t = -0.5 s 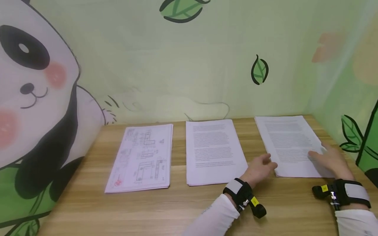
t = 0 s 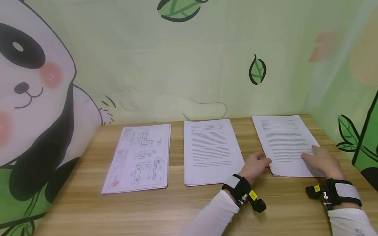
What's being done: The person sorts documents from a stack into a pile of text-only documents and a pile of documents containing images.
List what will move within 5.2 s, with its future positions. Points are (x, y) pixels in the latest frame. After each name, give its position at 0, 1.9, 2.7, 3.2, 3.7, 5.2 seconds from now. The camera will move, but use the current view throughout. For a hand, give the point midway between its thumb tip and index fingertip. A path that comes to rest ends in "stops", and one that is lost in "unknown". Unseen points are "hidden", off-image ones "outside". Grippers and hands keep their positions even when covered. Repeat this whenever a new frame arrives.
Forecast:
text-only sheet: (288, 144) (267, 126) (216, 143) (213, 150) stops
left hand: (260, 152) (236, 141) (190, 147) (186, 153) (184, 152) (259, 156)
right hand: (297, 148) (280, 130) (234, 138) (230, 144) (233, 142) (301, 142)

